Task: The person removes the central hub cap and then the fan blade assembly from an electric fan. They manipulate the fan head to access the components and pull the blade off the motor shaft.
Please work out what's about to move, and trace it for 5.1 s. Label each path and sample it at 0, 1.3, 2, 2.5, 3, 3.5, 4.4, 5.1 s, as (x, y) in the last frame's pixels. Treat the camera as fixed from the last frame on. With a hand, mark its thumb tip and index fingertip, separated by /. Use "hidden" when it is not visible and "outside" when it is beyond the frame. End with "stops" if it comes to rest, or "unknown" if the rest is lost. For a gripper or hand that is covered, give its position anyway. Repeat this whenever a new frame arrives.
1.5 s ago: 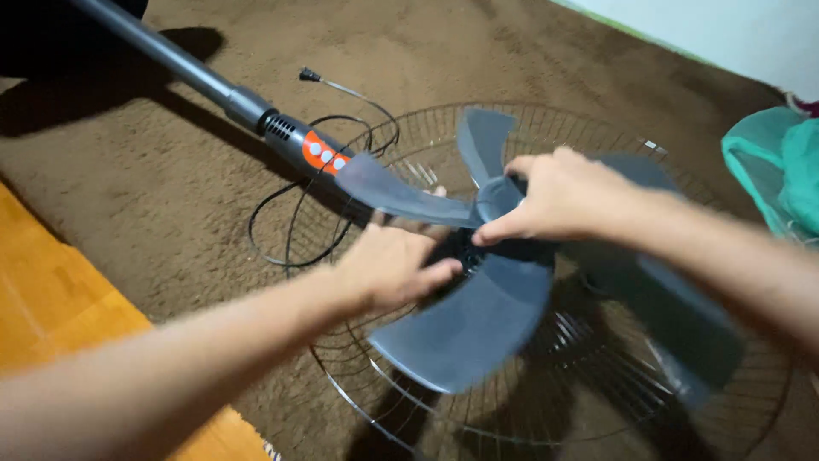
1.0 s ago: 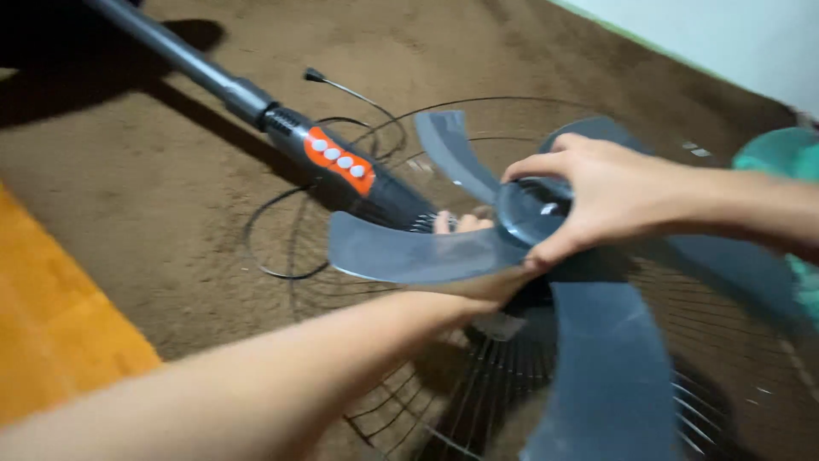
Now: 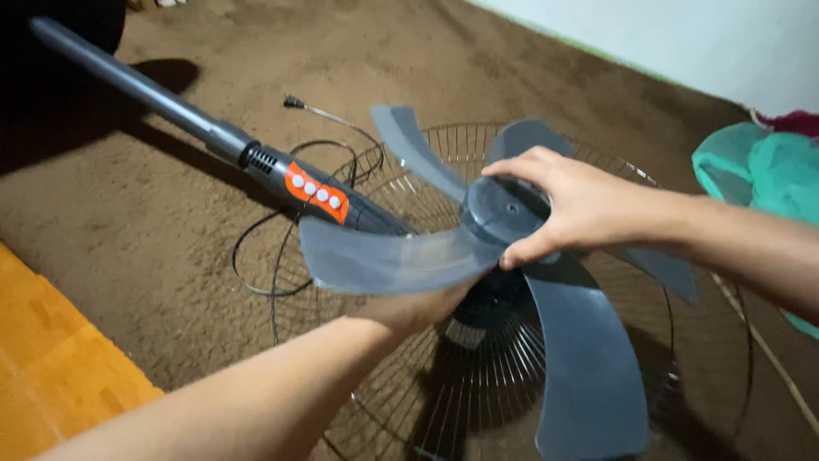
gray five-blade fan propeller: (509, 211) (515, 211) (506, 222) (511, 201) (525, 192) (495, 227) (492, 236) (486, 244)
left hand: (476, 270)/(473, 257) (489, 255)/(485, 249) (483, 264)/(488, 255) (498, 242)/(493, 258) (498, 238)/(506, 246) (487, 243)/(492, 244) (473, 322)/(484, 283) (398, 330)/(424, 275)
right hand: (502, 274)/(478, 174) (502, 257)/(504, 187) (494, 268)/(502, 193) (513, 233)/(502, 176) (521, 203)/(519, 178) (483, 271)/(487, 199) (476, 264)/(497, 228) (455, 289)/(495, 216)

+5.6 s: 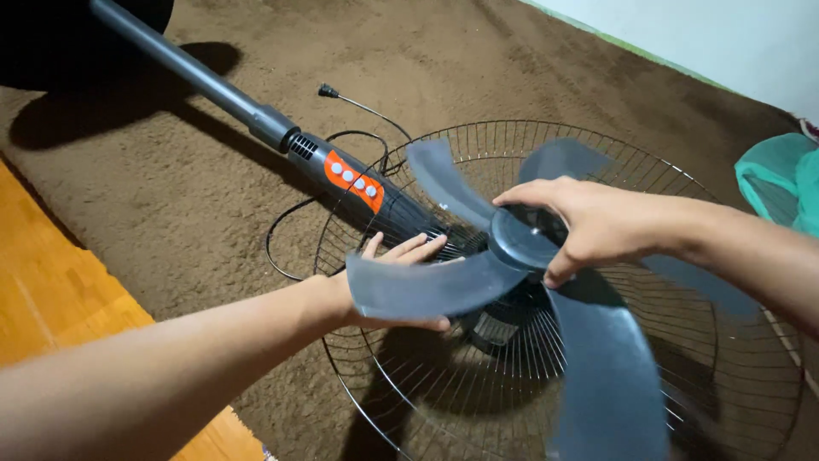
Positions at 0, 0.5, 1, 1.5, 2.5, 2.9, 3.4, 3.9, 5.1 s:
gray five-blade fan propeller: (529, 236) (530, 235) (531, 236) (529, 237) (540, 234) (545, 232) (552, 253) (541, 238) (535, 233)
left hand: (437, 338)/(456, 269) (427, 338)/(453, 265) (437, 339)/(456, 265) (423, 261)/(428, 234) (508, 222)/(518, 239) (514, 234)/(523, 242) (526, 278)/(526, 288) (503, 343)/(515, 272) (538, 280)/(536, 246)
right hand: (541, 288)/(499, 206) (491, 254)/(553, 221) (540, 271)/(542, 194) (595, 290)/(590, 274) (603, 256)/(586, 261) (612, 235)/(597, 239) (609, 272)/(628, 253) (622, 277)/(612, 263) (490, 246)/(562, 215)

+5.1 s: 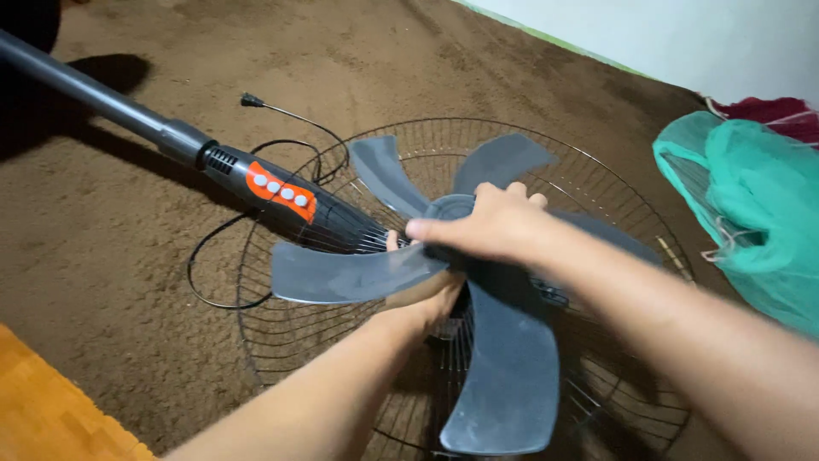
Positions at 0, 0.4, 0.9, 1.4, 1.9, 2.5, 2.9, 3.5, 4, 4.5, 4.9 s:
gray five-blade fan propeller: (461, 224) (465, 220) (469, 229) (462, 231) (466, 234) (469, 237) (466, 231) (467, 239) (468, 242) (469, 217) (470, 213)
left hand: (474, 270)/(471, 236) (478, 263)/(471, 237) (455, 318)/(450, 257) (448, 324)/(443, 260) (405, 342)/(393, 254) (402, 345)/(394, 258) (396, 345)/(394, 257) (356, 352)/(388, 272) (321, 262)/(287, 174) (297, 232)/(303, 221) (305, 227)/(297, 227)
right hand: (414, 243)/(488, 204) (434, 246)/(477, 193) (478, 281)/(441, 203) (428, 259)/(497, 218) (484, 280)/(438, 202) (494, 279)/(457, 202) (449, 246)/(501, 213) (446, 213)/(497, 200) (473, 283)/(438, 207) (433, 248)/(502, 199) (469, 254)/(462, 191)

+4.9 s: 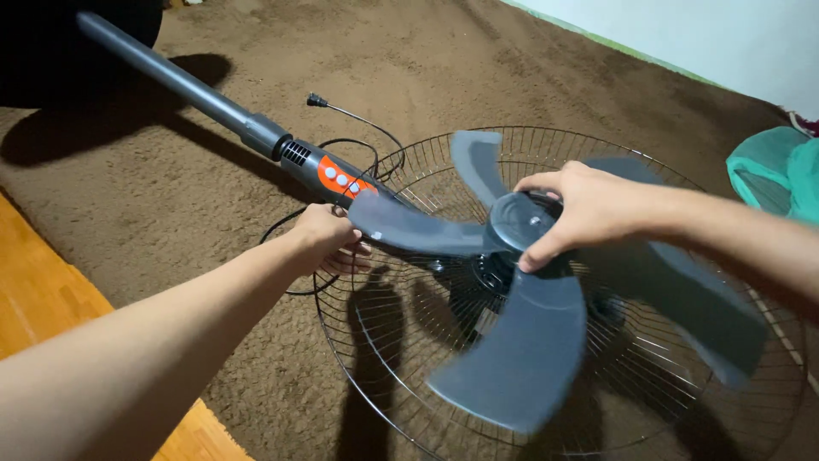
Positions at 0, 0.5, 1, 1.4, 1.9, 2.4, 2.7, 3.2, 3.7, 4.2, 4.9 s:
gray five-blade fan propeller: (529, 224) (532, 233) (525, 225) (528, 228) (526, 230) (519, 231) (522, 228) (523, 232) (517, 230) (526, 217) (762, 140)
left hand: (361, 227)/(353, 226) (367, 229)/(360, 228) (359, 228)/(358, 228) (357, 230)/(353, 228) (354, 232)/(352, 226) (350, 237)/(352, 232) (348, 239)/(348, 232) (352, 237)/(350, 232) (348, 241)/(350, 235) stops
right hand: (527, 265)/(521, 202) (584, 246)/(476, 220) (486, 253)/(538, 211) (540, 277)/(495, 204) (585, 253)/(522, 259) (499, 255)/(554, 233) (523, 275)/(495, 196) (570, 252)/(492, 255) (475, 247)/(531, 205) (535, 264)/(494, 177) (725, 147)/(680, 144)

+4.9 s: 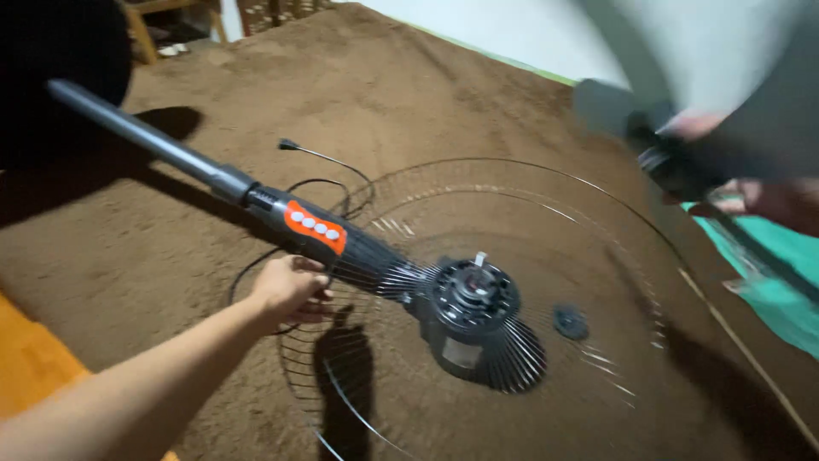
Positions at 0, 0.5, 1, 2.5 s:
gray five-blade fan propeller: (678, 156) outside outside (235, 112)
left hand: (325, 276)/(322, 267) (321, 276)/(295, 239) (657, 189)/(634, 156) (180, 162)/(201, 205)
right hand: (647, 164)/(615, 162) outside outside (350, 198)/(315, 181)

